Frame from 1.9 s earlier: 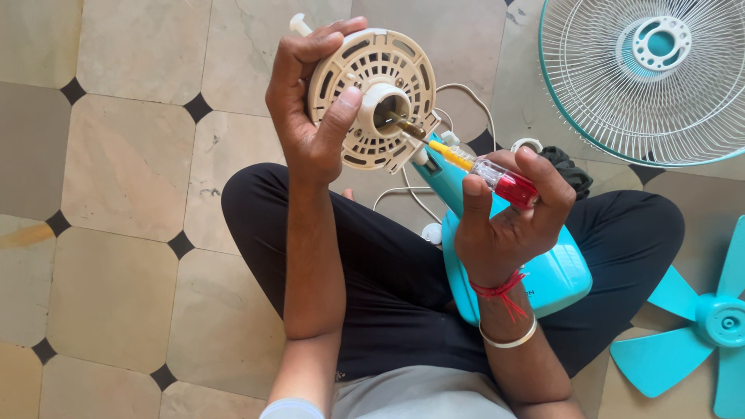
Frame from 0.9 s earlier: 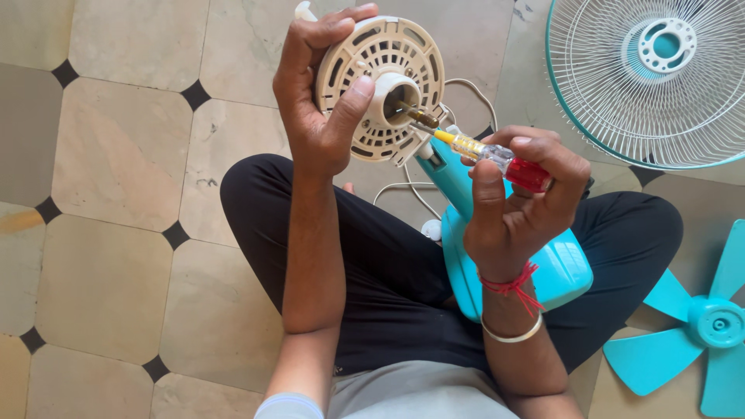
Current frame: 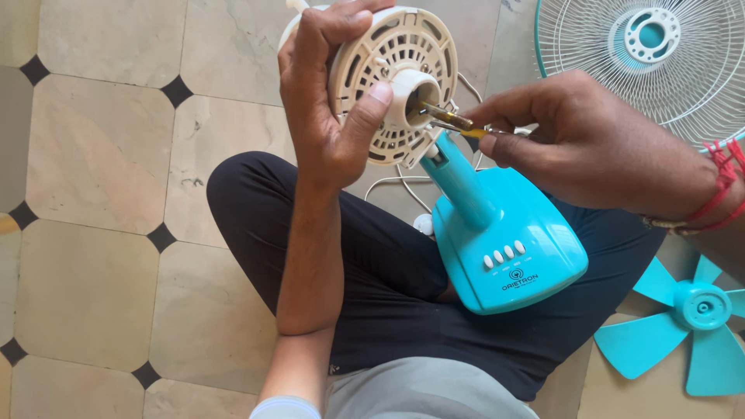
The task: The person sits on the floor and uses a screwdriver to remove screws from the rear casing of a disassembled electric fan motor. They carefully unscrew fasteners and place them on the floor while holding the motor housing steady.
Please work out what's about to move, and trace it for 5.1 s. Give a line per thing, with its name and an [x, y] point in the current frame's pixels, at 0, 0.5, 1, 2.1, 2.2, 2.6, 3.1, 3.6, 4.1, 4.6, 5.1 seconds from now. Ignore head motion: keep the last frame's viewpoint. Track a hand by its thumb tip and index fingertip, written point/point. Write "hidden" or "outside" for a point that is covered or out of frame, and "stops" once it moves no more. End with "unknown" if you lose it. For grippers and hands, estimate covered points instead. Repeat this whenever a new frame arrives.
turquoise fan body with cream motor housing: [452, 172] [451, 168] [449, 168] [457, 166] [460, 166] [463, 162] [458, 160] [455, 161] stops
red and yellow screwdriver: [480, 133] [478, 135] [493, 125] [503, 172] [501, 166] [509, 146] [496, 142] [489, 140] [481, 142] [487, 130] [485, 125]
left hand: [383, 93]/[364, 29] [381, 91]/[359, 31] [373, 90]/[351, 34] [362, 79]/[344, 29] [364, 80]/[347, 29] [355, 77]/[338, 32] [353, 76]/[333, 28] [350, 77]/[333, 32] [348, 86]/[328, 40] [349, 88]/[328, 38] [349, 86]/[328, 44]
right hand: [483, 147]/[456, 122] [488, 151]/[461, 128] [490, 136]/[472, 123] [497, 198]/[547, 147] [496, 181]/[553, 132] [499, 160]/[570, 147] [481, 152]/[561, 124] [473, 150]/[580, 107] [503, 159]/[592, 126] [503, 151]/[556, 143] [499, 154]/[558, 143]

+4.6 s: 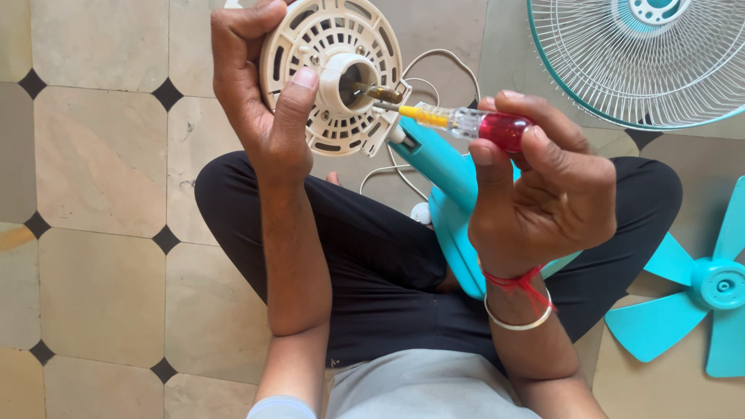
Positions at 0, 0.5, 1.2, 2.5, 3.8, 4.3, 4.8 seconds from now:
red and yellow screwdriver: [459, 121] [456, 116] [447, 128] [455, 112] [450, 99] [446, 104] [448, 123]
left hand: [307, 77]/[276, 21] [307, 74]/[278, 28] [310, 77]/[281, 28] [302, 83]/[267, 29] [291, 77]/[258, 31] [294, 78]/[265, 30] [299, 76]/[271, 31]
right hand: [476, 144]/[536, 133] [471, 148]/[537, 133] [457, 155]/[512, 141] [476, 135]/[521, 129] [483, 118]/[528, 108] [465, 127]/[535, 115] [440, 137]/[521, 104]

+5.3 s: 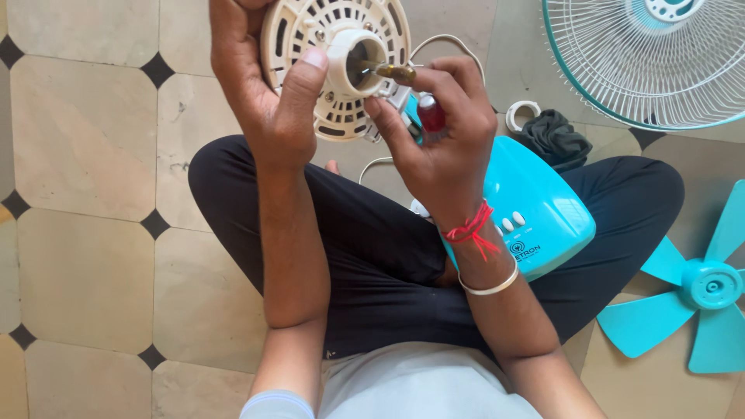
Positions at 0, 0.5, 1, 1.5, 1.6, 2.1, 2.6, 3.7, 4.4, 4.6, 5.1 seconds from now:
turquoise fan body with cream motor housing: [412, 121] [407, 111] [397, 132] [375, 95] [369, 83] [349, 74] [383, 109] [384, 120] [387, 118] [387, 119] [399, 119]
red and yellow screwdriver: [430, 113] [425, 109] [449, 10] outside outside outside outside [288, 30] [290, 22] [276, 24] [275, 13]
left hand: [317, 55]/outside [315, 52]/outside [270, 46]/outside [237, 29]/[219, 0] [237, 30]/outside [242, 29]/outside [261, 14]/outside [264, 16]/[277, 10] [272, 14]/[286, 9] [273, 13]/[290, 12] [281, 14]/[294, 16]
right hand: [373, 99]/[401, 71] [387, 84]/[394, 74] [411, 6]/[419, 5] outside outside outside outside [292, 31]/[286, 5] [292, 18]/outside [279, 17]/outside [288, 9]/outside

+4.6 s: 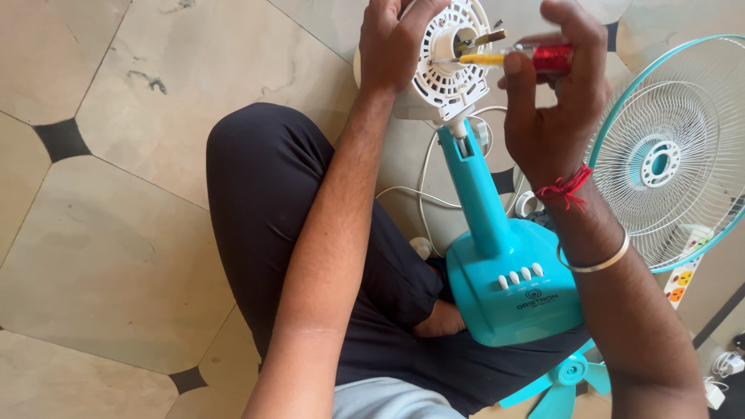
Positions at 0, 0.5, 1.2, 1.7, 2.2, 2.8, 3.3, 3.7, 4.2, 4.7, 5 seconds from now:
red and yellow screwdriver: [510, 58] [502, 39] [499, 30] [499, 32] [500, 32] [498, 39] [491, 33] [486, 35] [495, 42] [482, 37] [485, 32]
left hand: outside/[441, 8] [433, 1]/[430, 8] [421, 6]/[420, 20] [414, 6]/[415, 24] [413, 9]/[418, 31] [412, 10]/[416, 28] [408, 13]/[410, 29] [409, 13]/[412, 29] [405, 13]/[410, 33] [403, 3]/[416, 15] [401, 2]/[417, 20]
right hand: [514, 53]/[550, 18] [515, 47]/[527, 26] [519, 38]/[564, 7] [532, 36]/[557, 13] [536, 28]/[560, 34] [538, 25]/[574, 58] [543, 29]/[574, 60] [541, 28]/[577, 62] [503, 40]/outside [504, 42]/[534, 17] [508, 28]/[536, 22]

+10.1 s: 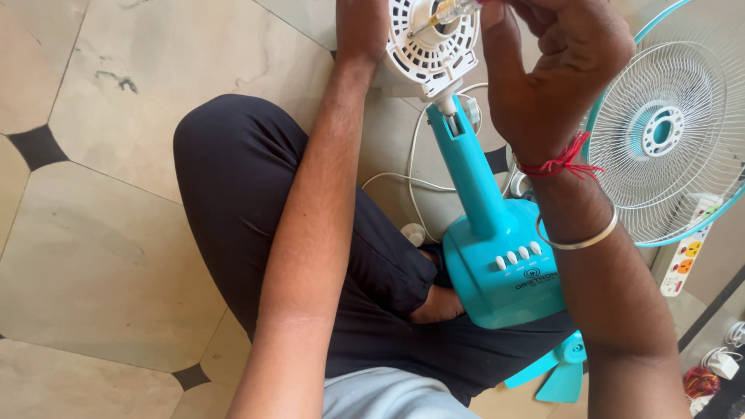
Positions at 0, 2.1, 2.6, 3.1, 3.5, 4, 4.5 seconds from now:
turquoise fan body with cream motor housing: [467, 158] [464, 160] [499, 179] [512, 189] [482, 187] [489, 185] [506, 191]
red and yellow screwdriver: [456, 8] [448, 13] outside outside [591, 10] [578, 25] [583, 6]
left hand: outside/[395, 3] outside/[392, 6] outside outside outside [598, 48]/[584, 8] [602, 34]/outside
right hand: [486, 3]/outside outside outside [483, 39]/outside [448, 64]/[475, 4] [459, 63]/[485, 2] [466, 66]/outside

